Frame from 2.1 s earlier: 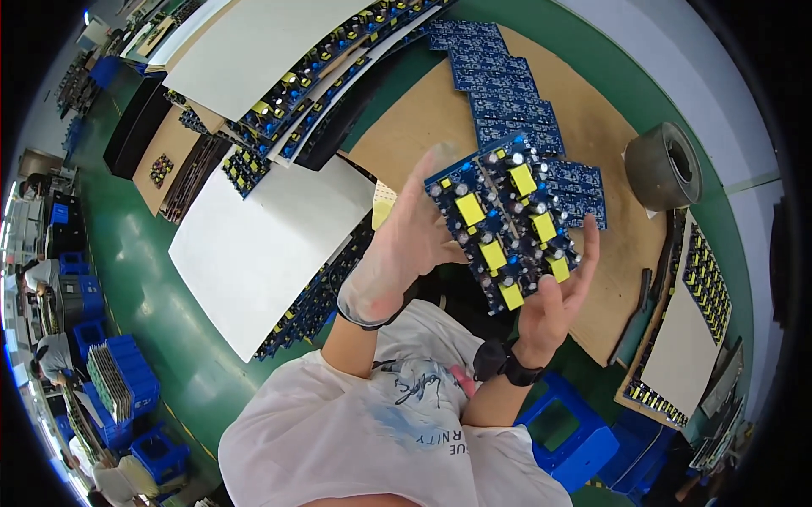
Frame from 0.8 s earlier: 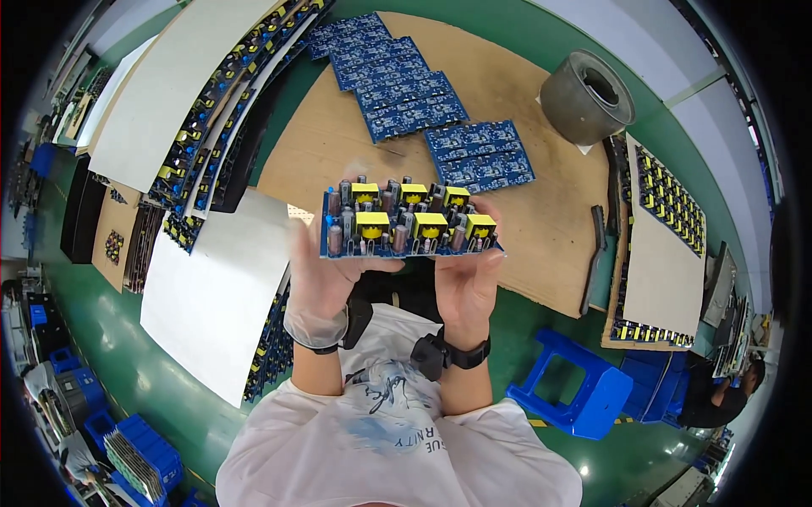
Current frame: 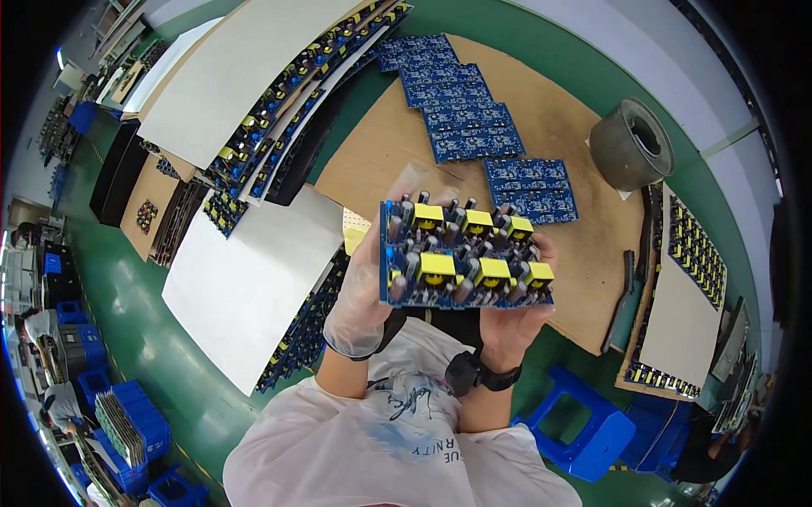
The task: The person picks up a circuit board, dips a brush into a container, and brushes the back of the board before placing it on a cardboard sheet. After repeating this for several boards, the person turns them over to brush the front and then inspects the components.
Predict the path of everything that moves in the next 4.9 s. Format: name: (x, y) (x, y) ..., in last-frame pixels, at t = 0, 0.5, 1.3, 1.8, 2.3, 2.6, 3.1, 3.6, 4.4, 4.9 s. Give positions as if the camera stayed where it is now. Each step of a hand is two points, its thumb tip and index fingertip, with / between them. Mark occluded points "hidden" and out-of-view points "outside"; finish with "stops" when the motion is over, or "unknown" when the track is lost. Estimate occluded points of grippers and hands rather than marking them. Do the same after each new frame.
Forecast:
blue circuit board with yellow transformers: (464, 259) (458, 275) (483, 257) (448, 225) (318, 249) (206, 260) (212, 242) (211, 236) (208, 246) (208, 246)
blue circuit board with yellow transformers: (530, 190) (530, 190) (530, 190) (530, 190) (530, 190) (530, 190) (530, 190) (546, 219) (462, 264) (440, 287)
left hand: (377, 261)/(408, 183) (341, 290)/(395, 210) (401, 256)/(433, 228) (368, 236)/(374, 187) (353, 280)/(286, 228) (223, 251)/(210, 255) (198, 249)/(195, 252) (229, 246)/(198, 243) (368, 240)/(402, 207) (437, 283)/(452, 245)
right hand: (550, 311)/(534, 228) (527, 352)/(536, 237) (521, 268)/(528, 215) (513, 264)/(513, 211) (384, 288)/(387, 237) (396, 261)/(390, 228) (545, 209)/(554, 188) (563, 224)/(576, 209) (507, 293)/(539, 282) (503, 288)/(522, 241)

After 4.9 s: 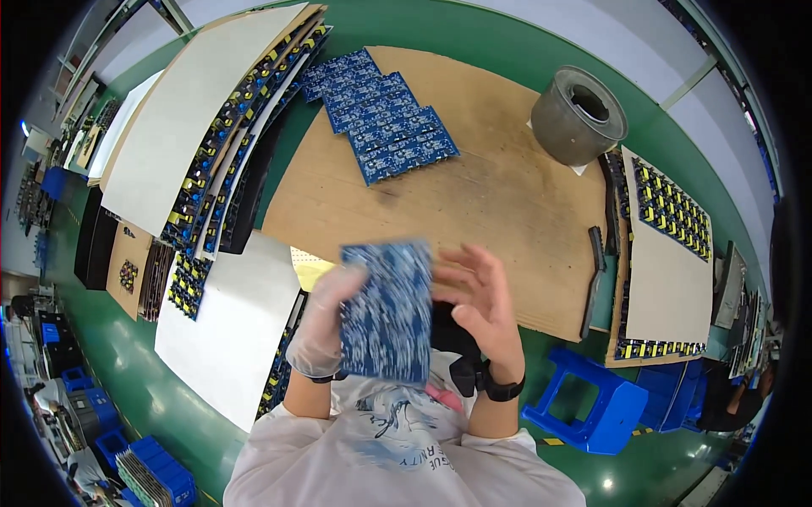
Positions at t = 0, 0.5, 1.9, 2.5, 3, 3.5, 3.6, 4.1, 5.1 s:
blue circuit board with yellow transformers: (386, 312) (412, 276) (405, 274) (415, 302) (385, 299) (380, 273) (387, 274) (394, 294) (451, 310)
left hand: (376, 311)/(388, 269) (313, 287)/(345, 255) (296, 306)/(348, 267) (349, 353)/(335, 308) (337, 326)/(307, 248) (332, 314)/(296, 240) (327, 321)/(297, 235) (296, 308)/(329, 277) (374, 298)/(406, 270)
right hand: (449, 301)/(465, 247) (466, 310)/(464, 243) (517, 289)/(468, 273) (515, 294)/(467, 252) (456, 353)/(440, 265) (463, 282)/(427, 228) (475, 280)/(432, 226) (445, 344)/(473, 221) (515, 270)/(437, 228)

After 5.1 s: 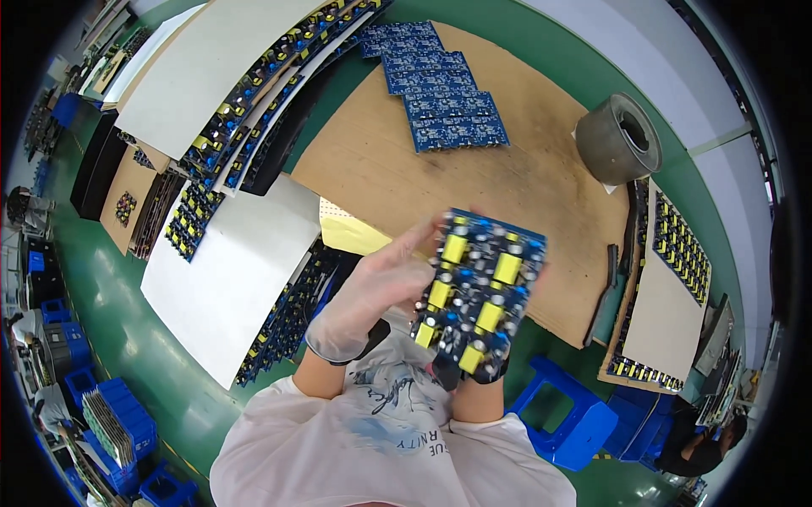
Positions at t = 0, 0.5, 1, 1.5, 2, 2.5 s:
blue circuit board with yellow transformers: (478, 293) (405, 247) (441, 268) (423, 265) (433, 268) (443, 281)
left hand: (414, 265)/(441, 244) (357, 236)/(358, 201) (348, 246)/(378, 193) (369, 286)/(348, 201) (397, 297)/(350, 198) (380, 374)/(349, 197)
right hand: (549, 266)/(481, 209) (480, 286)/(479, 217) (535, 287)/(489, 230) (538, 307)/(483, 214) (547, 313)/(487, 211) (558, 327)/(500, 212)

